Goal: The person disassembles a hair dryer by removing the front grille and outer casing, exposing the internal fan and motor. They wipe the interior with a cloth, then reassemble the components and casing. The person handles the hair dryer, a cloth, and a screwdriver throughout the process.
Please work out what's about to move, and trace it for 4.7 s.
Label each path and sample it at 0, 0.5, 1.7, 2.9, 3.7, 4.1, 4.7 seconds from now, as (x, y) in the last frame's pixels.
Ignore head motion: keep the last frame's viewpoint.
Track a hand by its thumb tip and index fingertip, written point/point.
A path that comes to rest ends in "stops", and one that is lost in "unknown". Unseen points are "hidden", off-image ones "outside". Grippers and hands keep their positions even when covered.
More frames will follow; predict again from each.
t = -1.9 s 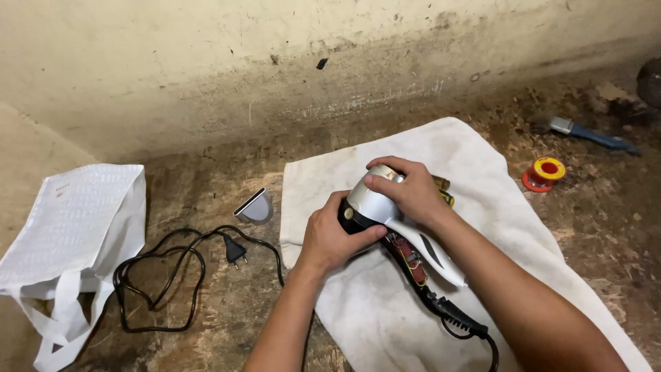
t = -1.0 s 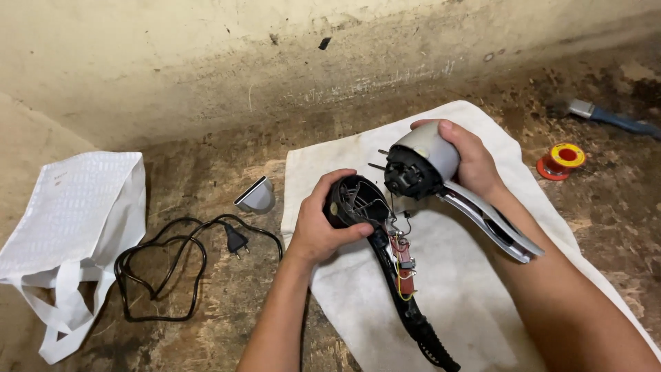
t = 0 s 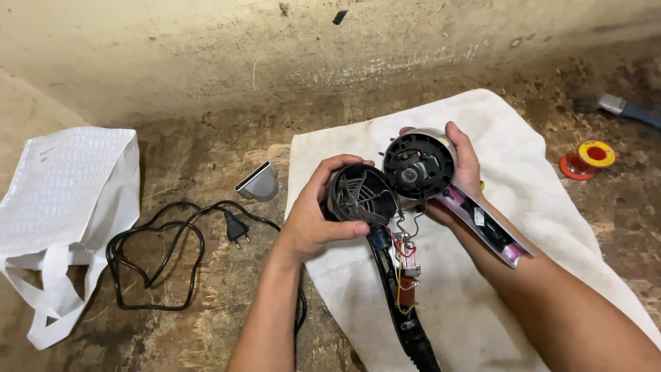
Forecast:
black hair dryer rear housing with corded handle: (369, 207) (365, 205) (357, 210) (354, 209) (363, 207) (364, 206) (356, 214)
left hand: (369, 239)/(358, 162) (364, 237)/(355, 161) (358, 242)/(353, 169) (355, 233)/(353, 169) (361, 230)/(357, 167) (364, 231)/(359, 168) (348, 200)/(356, 173)
right hand: (448, 126)/(403, 131) (446, 129)/(402, 128) (437, 133)/(393, 135) (433, 128)/(393, 137) (438, 126)/(397, 135) (438, 127)/(397, 135) (433, 130)/(391, 137)

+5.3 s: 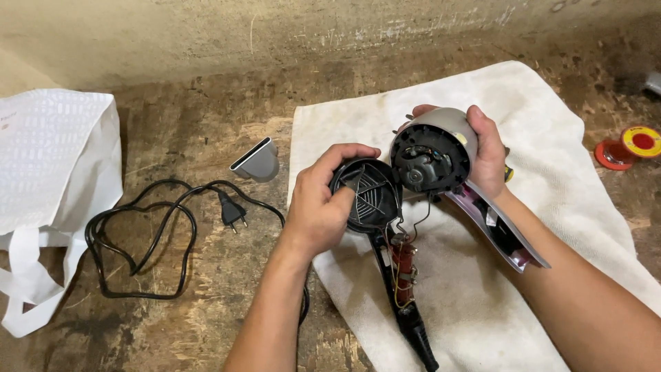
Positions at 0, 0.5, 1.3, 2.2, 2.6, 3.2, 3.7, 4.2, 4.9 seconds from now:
silver hair dryer front casing: (442, 155) (442, 153) (437, 153) (433, 190) stops
black motor and fan assembly: (429, 159) (424, 159) (420, 163) (426, 183) stops
left hand: (345, 201)/(375, 160) (331, 187)/(354, 150) (378, 223)/(363, 147) (383, 216)/(369, 161) (378, 210)/(369, 159) (375, 210)/(368, 162) (365, 205)/(362, 163) (364, 209)/(361, 167) (394, 254)/(356, 163)
right hand: (474, 111)/(413, 109) (475, 115)/(419, 105) (469, 115)/(419, 113) (430, 237)/(424, 232) (416, 269)/(415, 255) (403, 270)/(409, 259) (385, 278)/(398, 258) (397, 279)/(391, 261) (400, 275)/(390, 252)

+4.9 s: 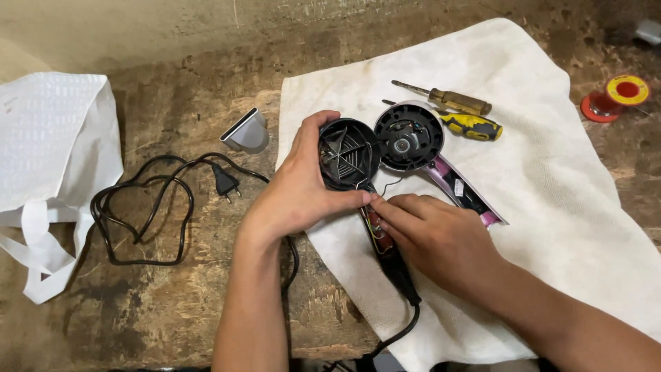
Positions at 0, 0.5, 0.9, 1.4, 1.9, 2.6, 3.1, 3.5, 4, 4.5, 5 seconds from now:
silver hair dryer front casing: (416, 145) (416, 145) (415, 142) (423, 106) (379, 149) (379, 149) (387, 139) (421, 121) (416, 124) (412, 130) (404, 132)
black hair dryer rear housing with corded handle: (352, 165) (354, 164) (350, 163) (346, 160) (337, 167) (334, 166) (333, 165) (344, 163) (342, 163) (342, 162) (337, 160)
black motor and fan assembly: (408, 137) (408, 137) (406, 134) (392, 127) hidden hidden (350, 162) (393, 125) (393, 126) stops
left hand: (373, 200)/(336, 117) (371, 200)/(335, 118) (370, 198)/(332, 117) (367, 192)/(326, 117) (364, 202)/(330, 118) (361, 205)/(325, 118) (363, 200)/(328, 119) (359, 197)/(323, 119) stops
right hand: (383, 224)/(372, 202) (479, 131)/(468, 147) (436, 185)/(446, 182) (439, 154)/(437, 192) (409, 193)/(399, 162) (406, 195)/(397, 163) (405, 197)/(396, 161) (408, 195)/(415, 182) (411, 200)/(416, 189) (420, 197)/(405, 184) (412, 192)/(388, 180)

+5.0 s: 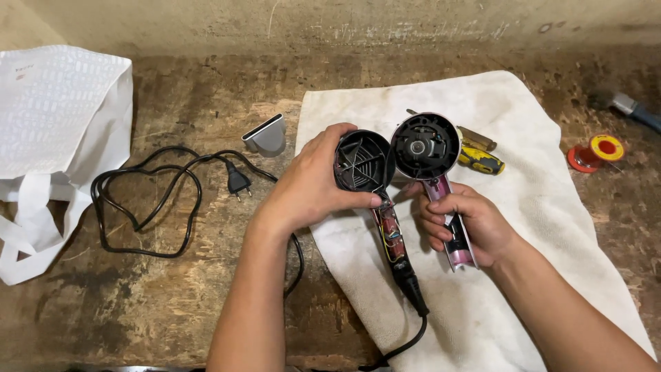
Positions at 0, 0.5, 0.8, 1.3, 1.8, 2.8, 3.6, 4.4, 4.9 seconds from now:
silver hair dryer front casing: (429, 155) (423, 156) (421, 158) (426, 154) (427, 154) (407, 186) (436, 153) (438, 151) (442, 149)
black hair dryer rear housing with corded handle: (368, 172) (363, 170) (361, 170) (353, 175) (357, 174) (376, 230) (355, 183) stops
black motor and fan assembly: (424, 147) (419, 148) (417, 150) (415, 151) (417, 151) hidden (391, 166) (394, 165) (397, 160)
left hand: (382, 208)/(355, 129) (379, 202)/(352, 128) (377, 202)/(347, 125) (371, 205)/(338, 125) (370, 203)/(343, 127) (413, 213)/(405, 139) (415, 203)/(385, 145) (411, 199)/(380, 140) (407, 184)/(380, 146)
right hand: (431, 210)/(408, 197) (427, 210)/(401, 200) (425, 212)/(399, 202) (420, 215)/(401, 199) (421, 214)/(414, 207) (414, 222)/(428, 201) (426, 211)/(419, 212) (424, 208)/(414, 206) (425, 207)/(414, 203)

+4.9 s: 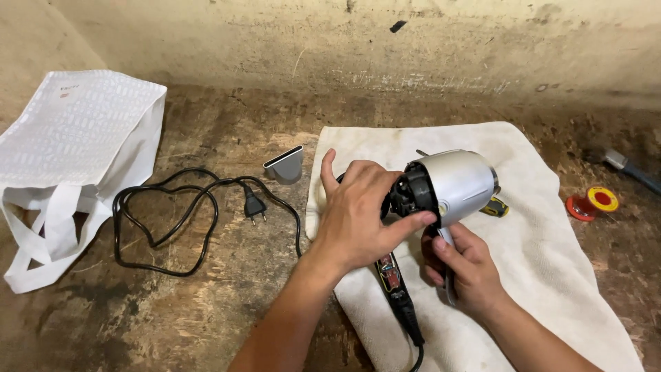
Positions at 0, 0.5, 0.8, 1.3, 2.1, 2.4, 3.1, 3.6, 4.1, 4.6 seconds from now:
silver hair dryer front casing: (454, 187) (475, 200) (477, 202) (485, 201) (483, 206) (466, 198) stops
black motor and fan assembly: (414, 194) (435, 204) (436, 206) (434, 203) (437, 197) (442, 201) (448, 217) (445, 216) (448, 220) (432, 217)
left hand: (429, 216)/(400, 180) (459, 234)/(425, 185) (455, 234)/(424, 184) (444, 233)/(422, 183) (432, 227)/(418, 177) (432, 229)/(421, 178) (433, 248)/(430, 190) (437, 253)/(435, 187) (440, 254)/(440, 190) (434, 248)/(426, 190)
right hand: (438, 240)/(427, 235) (521, 217)/(487, 159) (503, 204)/(475, 168) (502, 219)/(498, 163) (502, 186)/(514, 165) (483, 227)/(482, 196) (485, 220)/(479, 226) (478, 219)/(474, 226) (459, 247)/(474, 179) (452, 249)/(468, 188)

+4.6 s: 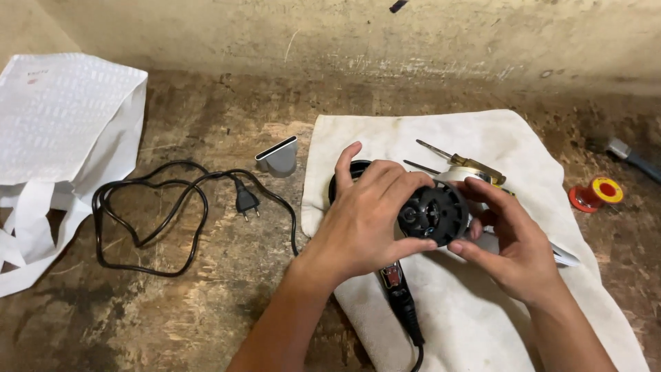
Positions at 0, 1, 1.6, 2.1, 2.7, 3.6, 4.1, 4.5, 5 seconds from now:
black hair dryer rear housing with corded handle: (364, 205) (364, 205) (364, 205) (364, 205) (364, 205) (364, 205) (386, 199) (381, 206) (379, 203)
black motor and fan assembly: (433, 215) (447, 215) (445, 216) (462, 231) (449, 225) (458, 221) (454, 210) (402, 188) (384, 182)
left hand: (436, 249)/(429, 188) (444, 253)/(437, 186) (433, 253)/(439, 173) (454, 280)/(464, 192) (446, 254)/(466, 187) (449, 279)/(444, 149) (399, 238)/(391, 148) (383, 239)/(383, 141) (401, 224)/(382, 150)
right hand: (454, 248)/(470, 183) (448, 241)/(485, 183) (463, 253)/(488, 187) (468, 275)/(518, 222) (469, 235)/(480, 231) (476, 251)/(484, 190) (482, 224)/(483, 180) (387, 192)/(418, 155) (448, 182)/(440, 179)

